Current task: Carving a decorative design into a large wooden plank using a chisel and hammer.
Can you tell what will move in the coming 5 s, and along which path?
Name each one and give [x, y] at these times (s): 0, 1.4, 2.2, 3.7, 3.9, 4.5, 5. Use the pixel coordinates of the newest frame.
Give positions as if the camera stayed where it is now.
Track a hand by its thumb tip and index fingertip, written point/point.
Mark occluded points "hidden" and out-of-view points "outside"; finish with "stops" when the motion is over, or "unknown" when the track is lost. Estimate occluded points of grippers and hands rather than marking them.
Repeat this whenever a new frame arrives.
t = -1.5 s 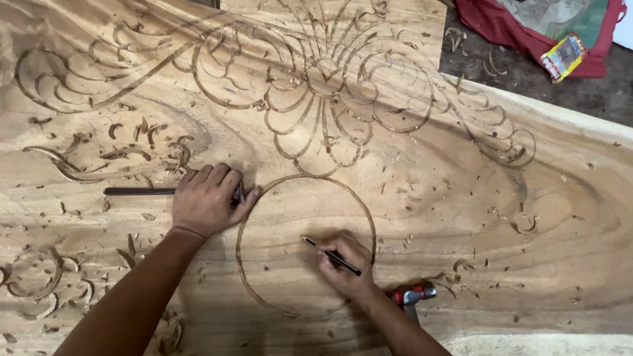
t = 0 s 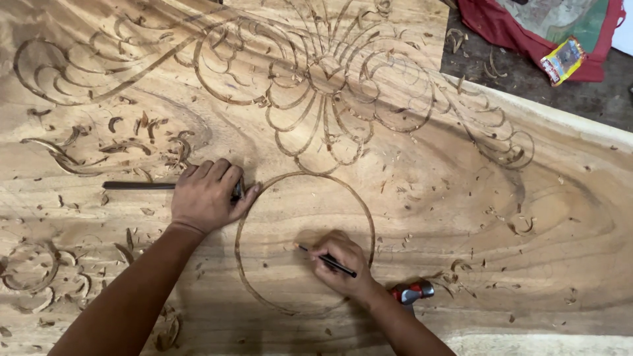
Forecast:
black pencil: [327, 260] [327, 256] [341, 250] [348, 270] [356, 261] hidden hidden
left hand: [256, 188]/[232, 178] [254, 187]/[232, 176] [255, 186]/[233, 172] [254, 186]/[232, 172] [253, 185]/[231, 171] [253, 182]/[229, 172] [257, 182]/[230, 165]
right hand: [315, 256]/[319, 256] [314, 256]/[318, 252] [327, 246]/[332, 244] [335, 268]/[336, 266] [346, 263]/[344, 256] unknown

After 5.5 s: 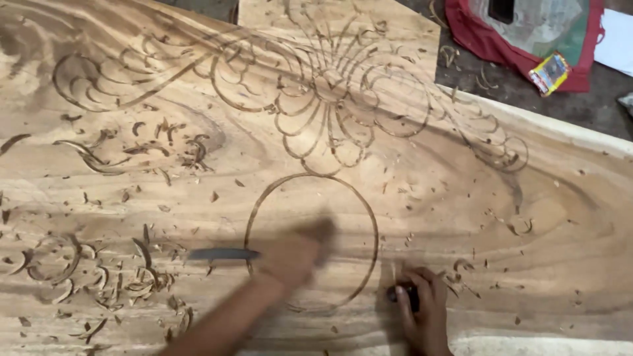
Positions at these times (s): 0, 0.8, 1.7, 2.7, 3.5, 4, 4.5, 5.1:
long metal carving chisel: [255, 254] [271, 220] [278, 239] hidden hidden [269, 217] [287, 200] [296, 181]
red and black ball-peen hammer with wooden handle: [410, 311] [421, 329] [452, 243] [264, 223] [230, 215] [275, 186] [299, 151] [280, 121]
left hand: [312, 267]/[314, 262] [246, 200]/[238, 201] [265, 231]/[263, 243] [286, 259]/[292, 228] [244, 214]/[261, 209] [268, 204]/[266, 208] [275, 182]/[271, 182] [292, 156]/[291, 157]
right hand: [400, 289]/[407, 274] [408, 335]/[425, 315] [441, 245]/[427, 217] [242, 214]/[265, 205] [249, 179]/[253, 189] [293, 173]/[286, 176] [301, 149]/[289, 154] [295, 113]/[273, 107]

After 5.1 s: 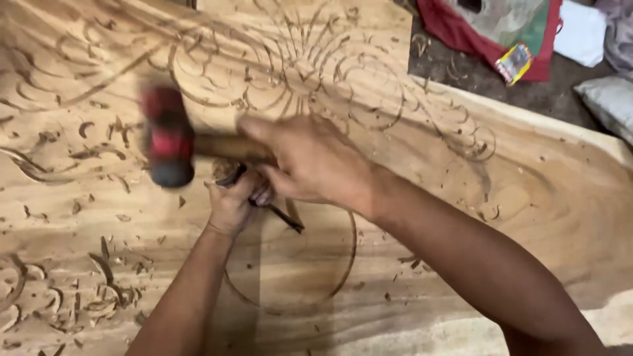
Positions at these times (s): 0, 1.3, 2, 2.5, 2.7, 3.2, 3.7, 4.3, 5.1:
long metal carving chisel: [263, 199] [289, 200] [310, 197] [328, 204] [332, 198] [340, 209] [345, 210] [359, 207] [371, 219]
red and black ball-peen hammer with wooden handle: [247, 148] [343, 141] [365, 157] [405, 158] [416, 158] [418, 187] [429, 205] [522, 201] [509, 245]
left hand: [257, 172]/[256, 174] [303, 168]/[297, 169] [333, 172]/[326, 171] [359, 182]/[355, 173] [368, 185]/[359, 181] [376, 202]/[376, 194] [390, 202]/[381, 204] [394, 203]/[385, 207] [400, 225]/[392, 225]
right hand: [262, 134]/[237, 128] [357, 140]/[330, 130] [370, 146]/[359, 141] [412, 164]/[407, 149] [409, 162]/[412, 159] [427, 199]/[422, 186] [439, 216]/[438, 205] [459, 207]/[463, 202] [450, 239]/[456, 237]

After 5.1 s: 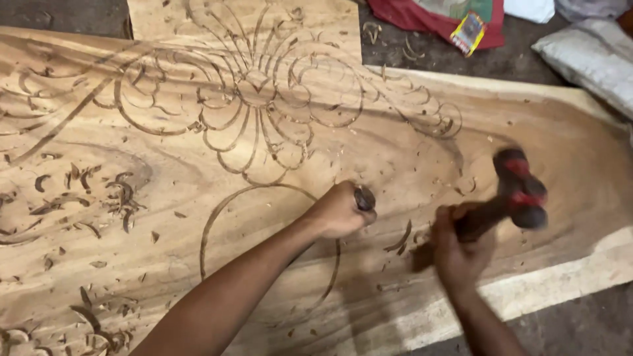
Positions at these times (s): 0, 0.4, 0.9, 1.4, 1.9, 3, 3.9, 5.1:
long metal carving chisel: [341, 218] [342, 225] [351, 245] [350, 236] [356, 254] [333, 219] [307, 201] [265, 204]
red and black ball-peen hammer with wooden handle: [478, 220] [456, 238] [403, 267] [416, 280] [411, 283] [404, 227] [428, 196] [343, 154]
left hand: [370, 219]/[363, 221] [370, 228]/[360, 228] [373, 256]/[364, 253] [376, 249]/[356, 242] [372, 271]/[361, 265] [353, 227]/[352, 222] [332, 196]/[326, 198] [292, 173]/[284, 179]
right hand: [422, 223]/[427, 220] [421, 240]/[427, 235] [401, 270]/[409, 263] [395, 282]/[403, 285] [398, 277]/[408, 275] [391, 228]/[398, 227] [392, 183]/[402, 182] [327, 167]/[331, 162]

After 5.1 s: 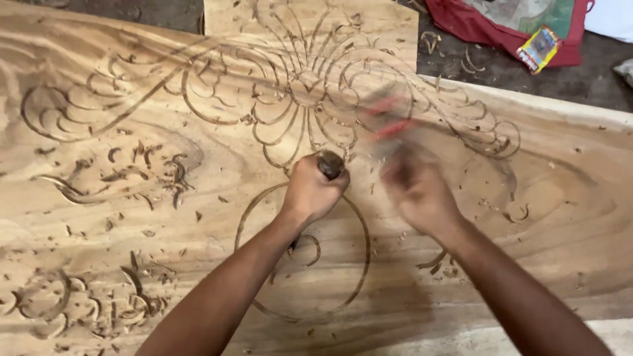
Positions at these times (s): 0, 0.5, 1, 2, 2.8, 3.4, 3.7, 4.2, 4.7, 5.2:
long metal carving chisel: [314, 201] [292, 211] [279, 214] [256, 221] [239, 236] [246, 249] [242, 242] [241, 260] [241, 272] [233, 287]
red and black ball-peen hammer with wooden handle: [398, 158] [363, 171] [343, 155] [265, 151] [229, 109] [224, 203] [194, 132] [183, 220] [220, 238] [176, 283]
left hand: [343, 173]/[335, 179] [317, 172]/[312, 179] [292, 169]/[290, 176] [257, 175]/[258, 186] [237, 193]/[231, 206] [233, 203]/[232, 220] [227, 203]/[221, 221] [211, 225]/[214, 234] [208, 253]/[200, 252] [207, 268]/[203, 266]
right hand: [379, 170]/[384, 165] [379, 179]/[368, 166] [350, 158]/[334, 135] [269, 161]/[256, 152] [224, 153]/[210, 148] [242, 194]/[227, 199] [219, 171]/[198, 167] [210, 221]/[177, 216] [200, 233]/[206, 236] [197, 259]/[189, 262]

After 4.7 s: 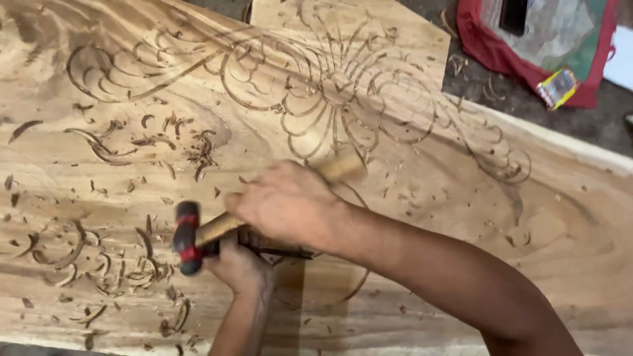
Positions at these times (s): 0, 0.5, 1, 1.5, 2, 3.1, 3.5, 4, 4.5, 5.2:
black pencil: hidden hidden hidden hidden hidden hidden [387, 293] [348, 291] [351, 292] [329, 294]
long metal carving chisel: [259, 249] [250, 262] [237, 263] [215, 227] [95, 184] [88, 227] [93, 226] [102, 226] [107, 230] [108, 229]
red and black ball-peen hammer with wooden handle: [259, 209] [214, 243] [287, 213] [419, 225] [428, 233] stops
left hand: [232, 225]/[224, 223] [229, 240]/[224, 237] [192, 251]/[198, 263] [245, 204]/[233, 218] [169, 229]/[168, 222] [145, 260]/[147, 245] [147, 263]/[149, 249] [154, 264]/[154, 252] [152, 266]/[151, 254] [158, 261]/[153, 252]
right hand: [238, 201]/[243, 205] [232, 225]/[224, 226] [304, 224]/[282, 196] [409, 230]/[421, 214] [289, 309]/[277, 281] [563, 303]/[564, 292] [355, 294]/[353, 287] [332, 291]/[324, 282] [338, 292]/[338, 289] [315, 298]/[319, 294]

